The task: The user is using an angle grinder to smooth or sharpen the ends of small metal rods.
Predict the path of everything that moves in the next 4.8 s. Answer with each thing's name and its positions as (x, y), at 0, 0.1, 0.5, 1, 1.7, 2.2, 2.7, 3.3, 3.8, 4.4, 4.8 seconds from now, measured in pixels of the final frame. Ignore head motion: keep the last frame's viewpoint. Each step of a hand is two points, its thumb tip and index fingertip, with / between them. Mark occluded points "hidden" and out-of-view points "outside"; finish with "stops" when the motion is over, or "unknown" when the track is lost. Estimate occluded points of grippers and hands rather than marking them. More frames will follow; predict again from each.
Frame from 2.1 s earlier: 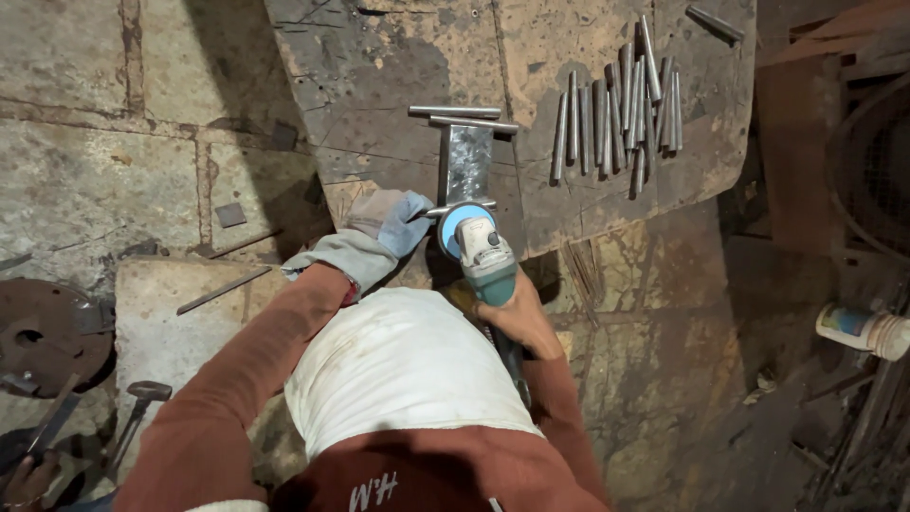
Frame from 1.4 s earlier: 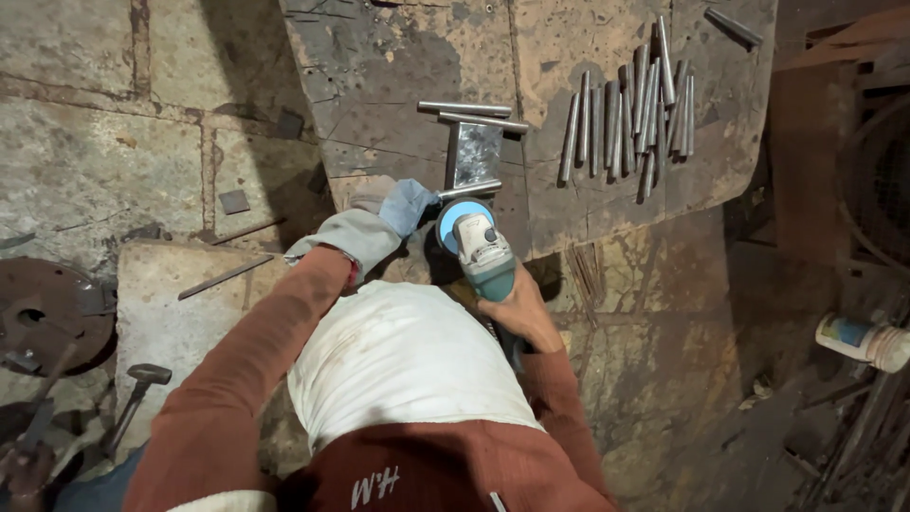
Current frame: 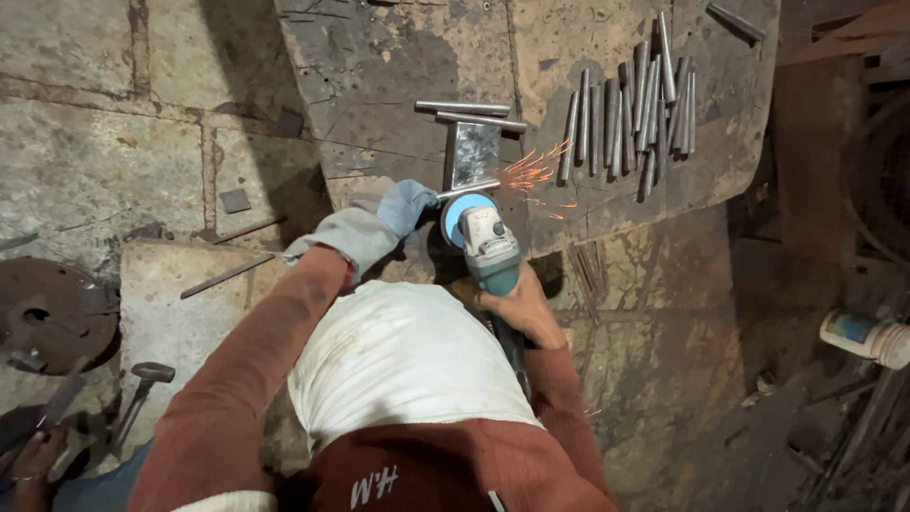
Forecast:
angle grinder with blue disc: (489, 249) (488, 248) (500, 256) (493, 249) (489, 238) (499, 256) (490, 256) (483, 250) (483, 251) (503, 260) (503, 262)
tapered steel rod: (466, 189) (465, 188) (467, 185) (462, 198) (459, 182) (456, 185) (452, 206) (442, 203) (446, 188) stops
left hand: (430, 193)/(434, 203) (430, 198)/(427, 206) (444, 196)/(440, 189) (437, 207)/(435, 196) (423, 199)/(421, 205) (444, 200)/(436, 183) (431, 217)/(430, 203) (433, 212)/(423, 212) (413, 216)/(416, 204) (438, 198)/(436, 186) (436, 197)/(435, 184)

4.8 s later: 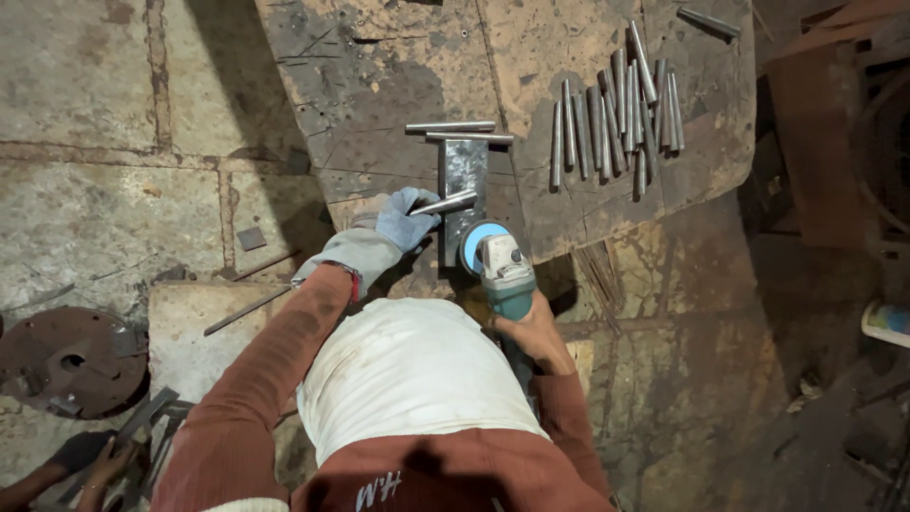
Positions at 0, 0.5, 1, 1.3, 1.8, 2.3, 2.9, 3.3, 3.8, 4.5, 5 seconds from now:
angle grinder with blue disc: (506, 274) (498, 264) (490, 260) (492, 253) (503, 263) (496, 260) (496, 252) (494, 259) stops
left hand: (436, 217)/(434, 205) (436, 228)/(431, 212) (435, 225)/(428, 215) (433, 217)/(434, 211) (429, 204)/(436, 211) (436, 224)/(431, 216) (432, 219)/(430, 218) (426, 211)/(421, 219) (433, 225)/(431, 212) (424, 222)/(423, 224) (431, 221)/(427, 205)
right hand: (495, 321)/(502, 291) (489, 311)/(498, 277) (482, 306)/(490, 275) (484, 301)/(488, 275) (493, 308)/(502, 277) (487, 307)/(497, 275) (487, 300)/(496, 271) (486, 307)/(490, 280) (488, 309)/(497, 276) stops

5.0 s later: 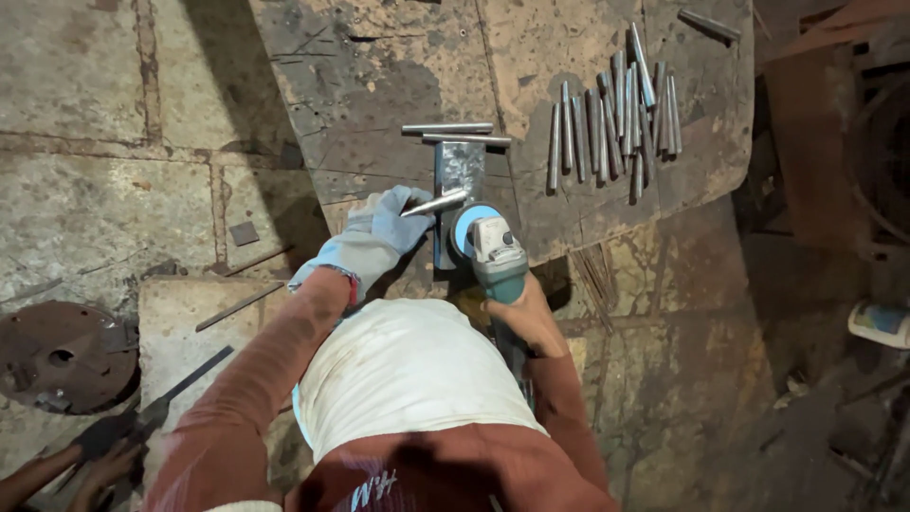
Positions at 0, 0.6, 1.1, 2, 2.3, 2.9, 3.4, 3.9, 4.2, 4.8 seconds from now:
angle grinder with blue disc: (498, 257) (493, 251) (494, 247) (518, 270) (515, 272) (523, 270) (523, 257) (506, 253) (515, 244) (506, 241)
tapered steel rod: (435, 203) (437, 208) (438, 205) (383, 212) (391, 229) (453, 231) (454, 236) stops
left hand: (430, 218)/(426, 202) (429, 219)/(424, 218) (425, 201)/(428, 227) (383, 214)/(370, 202) (370, 217)/(376, 237) (423, 232)/(428, 230) (430, 240)/(436, 243) (439, 241)/(439, 242) stops
right hand: (486, 304)/(497, 272) (482, 298)/(492, 270) (485, 293)/(491, 267) (498, 313)/(509, 294) (496, 317)/(510, 298) (503, 312)/(519, 288) (505, 300)/(520, 274) (493, 296)/(508, 264) (501, 288)/(519, 259) (493, 284)/(511, 248)

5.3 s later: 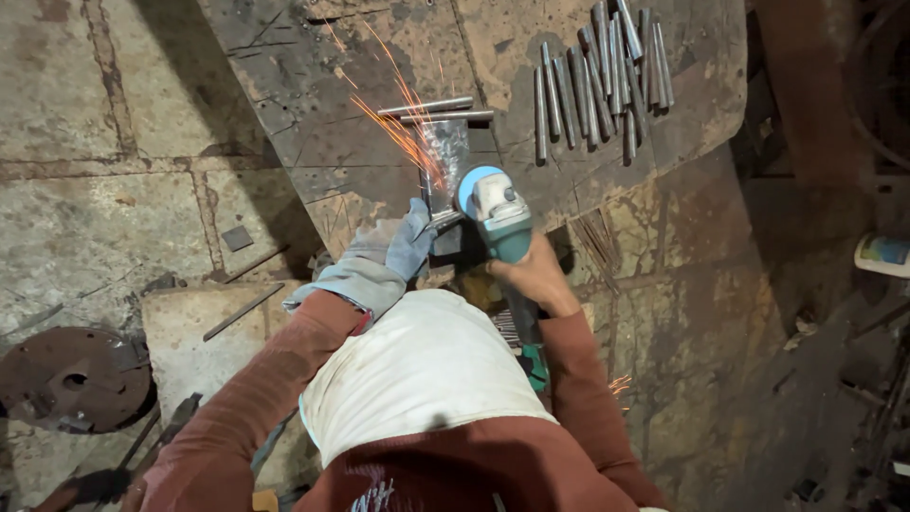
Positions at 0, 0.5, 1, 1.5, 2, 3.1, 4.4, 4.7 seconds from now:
angle grinder with blue disc: (503, 218) (506, 214) (525, 220) (520, 220) (496, 222) (483, 230) (497, 230) (519, 220)
left hand: (429, 229)/(424, 229) (430, 233)/(426, 227) (424, 233)/(418, 223) (378, 241)/(373, 227) (379, 253)/(373, 230) (426, 244)/(417, 202) (415, 230)/(414, 200) (420, 236)/(412, 224)
right hand: (493, 265)/(505, 231) (496, 262)/(504, 240) (509, 266)/(523, 238) (506, 268)/(518, 239) (487, 271)/(498, 231) (480, 281)/(487, 238) (491, 281)/(496, 258) (504, 269)/(512, 241)

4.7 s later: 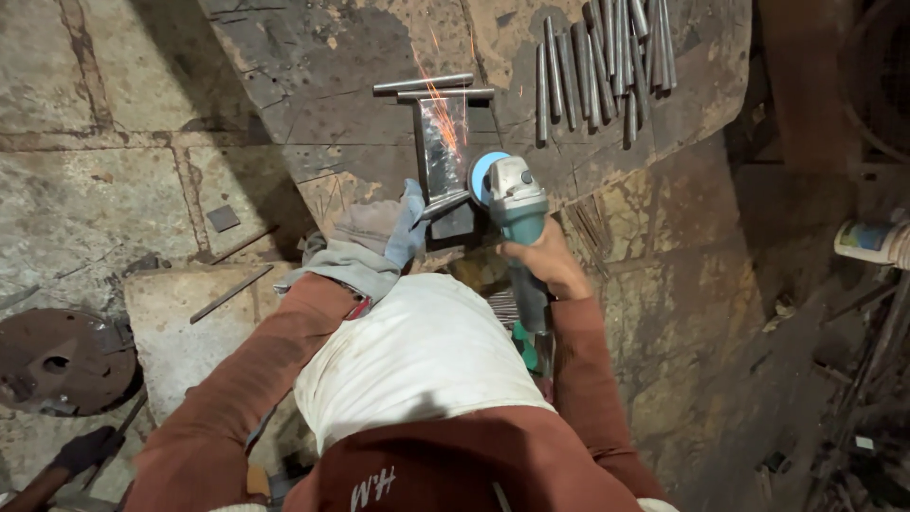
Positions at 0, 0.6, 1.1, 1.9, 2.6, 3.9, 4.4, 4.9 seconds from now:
left hand: (416, 217)/(408, 205) (409, 216)/(408, 203) (419, 222)/(413, 204) (416, 208)/(415, 210) (415, 205)/(420, 204) (411, 199)/(411, 221) (420, 199)/(420, 219) (415, 208)/(405, 231)

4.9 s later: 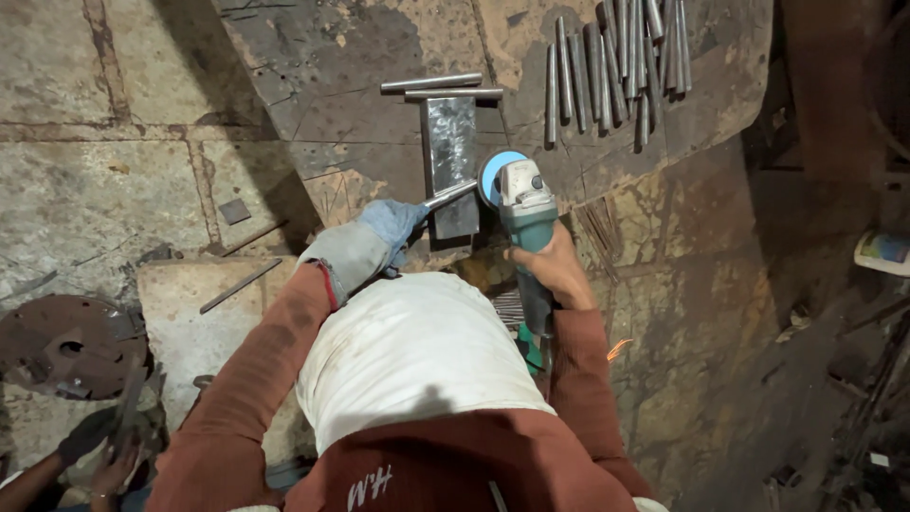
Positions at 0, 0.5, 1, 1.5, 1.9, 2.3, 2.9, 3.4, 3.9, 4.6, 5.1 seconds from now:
angle grinder with blue disc: (526, 206) (512, 199) (492, 202) (489, 202) (512, 191) (499, 196) (497, 196) (479, 210) (498, 199) (477, 204) (535, 203)
tapered steel rod: (445, 196) (443, 200) (437, 201) (435, 202) (443, 198) (438, 201) (435, 203) (427, 208) (436, 204) (425, 207) (445, 199)
left hand: (422, 210)/(413, 233) (421, 219)/(415, 227) (422, 223)/(424, 222) (407, 248)/(434, 203) (425, 211)/(418, 219) (426, 210)/(414, 224) (422, 213)/(408, 224) (429, 212)/(422, 219) (429, 208)/(416, 242) (425, 209)/(424, 237) (415, 221)/(418, 226)
right hand: (510, 254)/(522, 228) (502, 249)/(510, 222) (487, 253)/(506, 205) (485, 253)/(503, 205) (499, 241)/(512, 207) (490, 247)/(513, 200) (488, 250)/(509, 206) (479, 260)/(498, 214) (493, 251)/(506, 208) (479, 256)/(490, 204) (522, 248)/(535, 215)

